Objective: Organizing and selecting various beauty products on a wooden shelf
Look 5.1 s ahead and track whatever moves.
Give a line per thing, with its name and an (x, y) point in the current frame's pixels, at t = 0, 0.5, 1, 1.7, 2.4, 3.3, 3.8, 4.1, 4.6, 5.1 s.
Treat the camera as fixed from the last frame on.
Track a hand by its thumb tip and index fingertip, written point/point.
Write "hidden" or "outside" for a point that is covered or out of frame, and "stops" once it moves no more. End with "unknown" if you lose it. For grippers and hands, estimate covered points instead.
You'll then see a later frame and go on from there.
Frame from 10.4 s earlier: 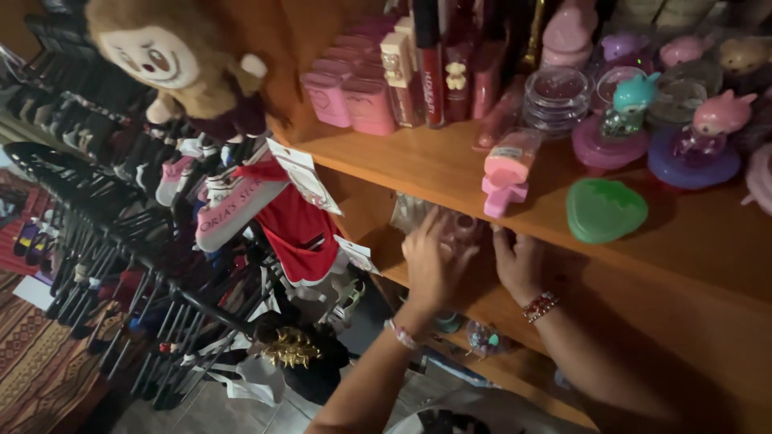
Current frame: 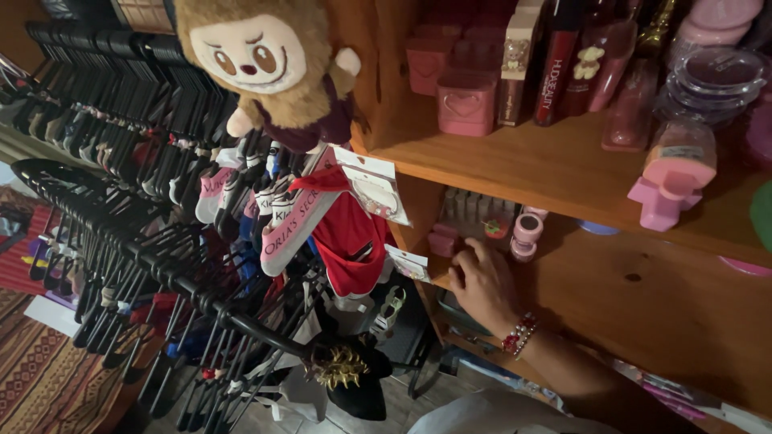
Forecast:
pink rectangular cosmetic case: (428, 65) (428, 65) (428, 65) hidden hidden (425, 19) (544, 352) (512, 358) (463, 366) (465, 270)
right hand: (451, 268)/(459, 262) (446, 271)/(458, 271) (541, 312)/(544, 309) (635, 297)/(642, 289) (627, 301)/(634, 288) (625, 302)/(628, 294) (611, 316)/(608, 312) (501, 376)/(532, 372) (477, 364)/(467, 360) (464, 276)/(476, 280)

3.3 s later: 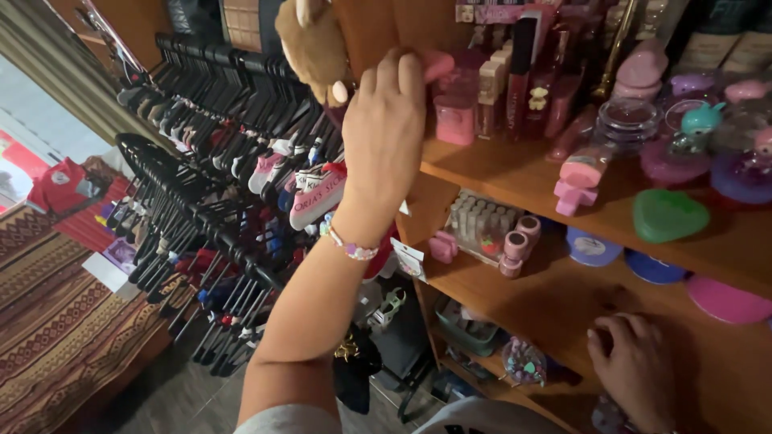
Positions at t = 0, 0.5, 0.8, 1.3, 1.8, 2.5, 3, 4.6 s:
pink rectangular cosmetic case: (437, 66) (490, 333) (479, 358) (437, 362) (457, 281) (444, 261) (439, 260) (437, 256)
left hand: (412, 81)/(408, 68) (463, 345)/(486, 335) (463, 358)/(482, 340) (429, 363)/(425, 340) (424, 390)/(431, 362) (414, 380)/(423, 368) (415, 378)/(425, 369) unknown
right hand: (594, 333)/(597, 326) (578, 342)/(578, 340) (461, 365)/(487, 365) (447, 359)/(439, 354) (449, 281)/(459, 287) (440, 270)/(451, 267) (443, 270)/(450, 267) (560, 319)/(558, 311)

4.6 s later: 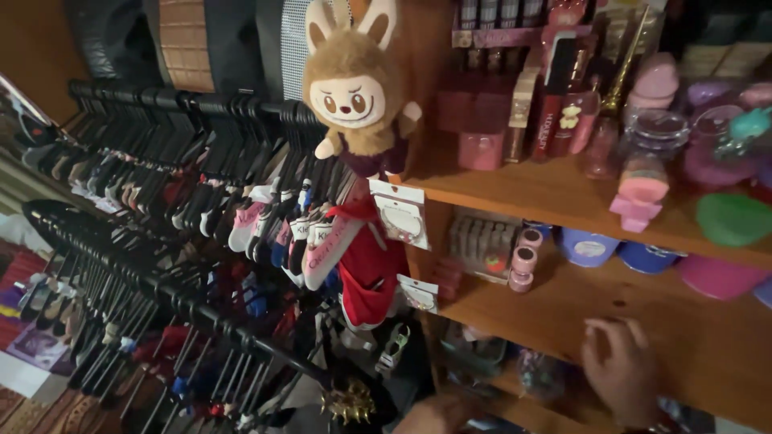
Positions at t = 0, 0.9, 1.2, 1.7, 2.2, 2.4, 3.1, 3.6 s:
pink rectangular cosmetic case: (452, 110) hidden hidden hidden hidden hidden (530, 149) (522, 381)
right hand: (591, 330)/(586, 323) (633, 340)/(632, 332) (638, 340)/(637, 334) (641, 339)/(639, 336) (640, 338)/(639, 334) (639, 336)/(640, 332) (634, 341)/(633, 334) (539, 394)/(534, 371)

